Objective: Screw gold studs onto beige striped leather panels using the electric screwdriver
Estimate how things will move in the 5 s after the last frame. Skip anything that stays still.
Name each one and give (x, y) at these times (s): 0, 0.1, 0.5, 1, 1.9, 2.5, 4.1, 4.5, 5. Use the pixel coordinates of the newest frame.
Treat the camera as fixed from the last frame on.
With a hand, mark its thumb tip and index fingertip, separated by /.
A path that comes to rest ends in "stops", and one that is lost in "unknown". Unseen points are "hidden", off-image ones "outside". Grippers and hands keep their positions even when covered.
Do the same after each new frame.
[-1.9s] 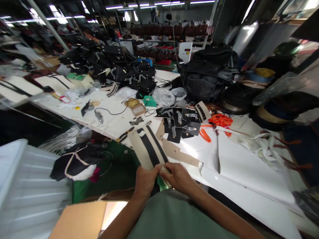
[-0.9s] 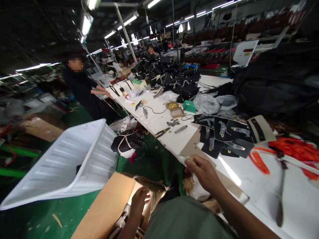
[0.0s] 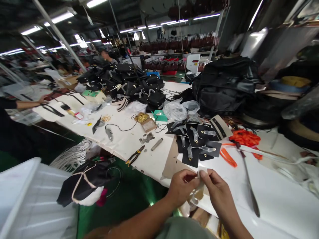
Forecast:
beige striped panel with black back: (195, 135) (195, 135) (195, 135) (200, 130) (183, 180) (180, 181) (183, 155) (182, 155) (121, 198)
strip of white tape: (200, 181) (200, 176) (209, 177) (197, 167) (192, 170) outside (199, 191) (196, 193) (178, 211)
left hand: (198, 180)/(197, 178) (192, 172)/(192, 170) (186, 138)/(194, 137) (192, 130)/(197, 130) (190, 172)/(189, 168) (179, 172)/(178, 170) (203, 197)/(196, 184) (197, 191)/(189, 180) (135, 208)/(129, 212)
right hand: (201, 172)/(200, 180) (206, 166)/(204, 177) (211, 168)/(205, 181) (198, 161)/(197, 176) (193, 169)/(198, 182) outside (197, 190)/(204, 203) (193, 196)/(206, 208) (176, 213)/(184, 223)

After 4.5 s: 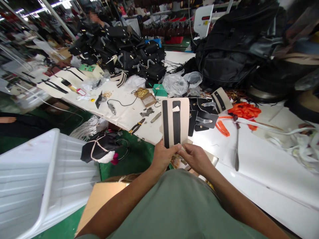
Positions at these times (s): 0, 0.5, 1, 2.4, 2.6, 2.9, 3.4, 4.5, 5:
beige striped panel with black back: (175, 123) (124, 154) hidden hidden hidden hidden hidden hidden hidden
beige striped panel with black back: (188, 125) (188, 125) (188, 125) (175, 138) (167, 142) (168, 149) (180, 151) (166, 134) (180, 147)
strip of white tape: (181, 148) (164, 159) (170, 156) (191, 137) (183, 137) (179, 141) (192, 144) hidden (197, 161)
left hand: (181, 146)/(177, 140) (134, 160)/(130, 163) (146, 162)/(145, 164) (168, 129)/(175, 128) (161, 140)/(168, 138) (154, 137)/(164, 134) (189, 142)/(187, 141) (168, 125)/(165, 127) (178, 129)/(177, 128)
right hand: (178, 150)/(188, 158) (162, 159)/(168, 166) (171, 156)/(167, 157) (193, 133)/(191, 140) (184, 130)/(182, 135) (178, 137)/(180, 143) (189, 143)/(197, 152) (183, 157)/(185, 163) (193, 154)/(196, 161)

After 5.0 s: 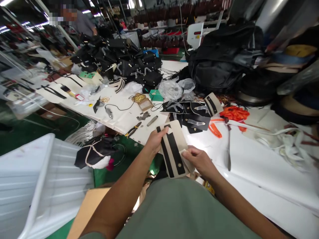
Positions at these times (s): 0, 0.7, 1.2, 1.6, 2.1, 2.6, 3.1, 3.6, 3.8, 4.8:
beige striped panel with black back: (174, 149) (176, 137) (176, 133) (171, 133) (172, 135) (170, 133) (167, 133) (168, 129) (165, 131) (153, 145)
strip of white tape: (186, 158) (193, 147) (186, 153) (182, 154) (188, 155) (186, 156) (189, 158) (182, 156) (181, 154) hidden
left hand: (170, 129)/(170, 129) (180, 146)/(180, 144) (187, 150)/(183, 144) (180, 148)/(177, 145) (179, 146)/(178, 144) (183, 151)/(179, 146) (179, 147)/(175, 143) (179, 148)/(175, 141) (182, 149)/(176, 141) (158, 162)/(156, 153)
right hand: (183, 152)/(186, 159) (192, 144)/(197, 152) (183, 151)/(192, 160) (182, 153)/(188, 162) (186, 150)/(193, 162) (184, 151)/(190, 163) (188, 154)/(194, 166) (182, 154)/(186, 158) (182, 152)/(186, 157) (161, 164)/(163, 171)

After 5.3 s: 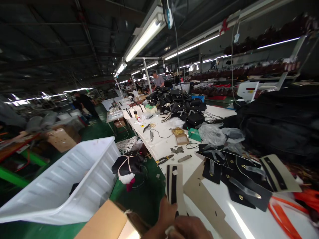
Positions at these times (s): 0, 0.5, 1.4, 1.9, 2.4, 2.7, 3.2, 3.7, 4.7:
beige striped panel with black back: (213, 153) (213, 153) (213, 153) (213, 153) (213, 151) (205, 160) (200, 204) (203, 210) (203, 213)
strip of white tape: hidden (214, 199) (226, 178) (226, 180) (226, 182) (226, 183) (211, 182) (219, 196) (218, 221)

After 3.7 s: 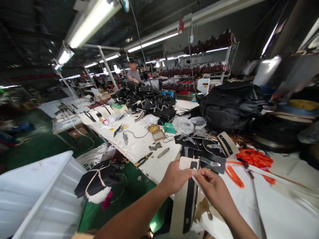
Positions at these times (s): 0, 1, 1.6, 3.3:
beige striped panel with black back: (185, 196) (186, 199) (179, 174) outside
strip of white tape: (196, 179) (199, 201) (198, 196) (177, 182)
left hand: (195, 172)/(196, 171) (183, 180)/(182, 175) (183, 185)/(185, 185) (141, 215)/(140, 224)
right hand: (194, 172)/(197, 182) (195, 187)/(196, 199) (198, 190)/(201, 202) (181, 180)/(187, 191)

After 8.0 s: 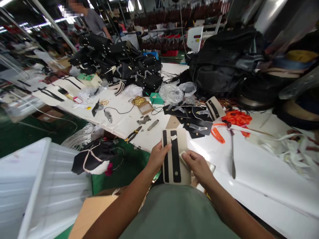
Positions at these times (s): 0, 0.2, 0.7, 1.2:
beige striped panel with black back: (176, 157) (178, 156) (174, 149) (178, 143)
strip of white tape: (184, 158) (185, 152) (187, 162) (189, 169)
left hand: (172, 144)/(171, 142) (174, 160)/(176, 159) (179, 158)/(179, 156) (190, 167)/(187, 160)
right hand: (183, 153)/(183, 160) (185, 151)/(186, 158) (188, 162)/(192, 169) (189, 166)/(193, 176)

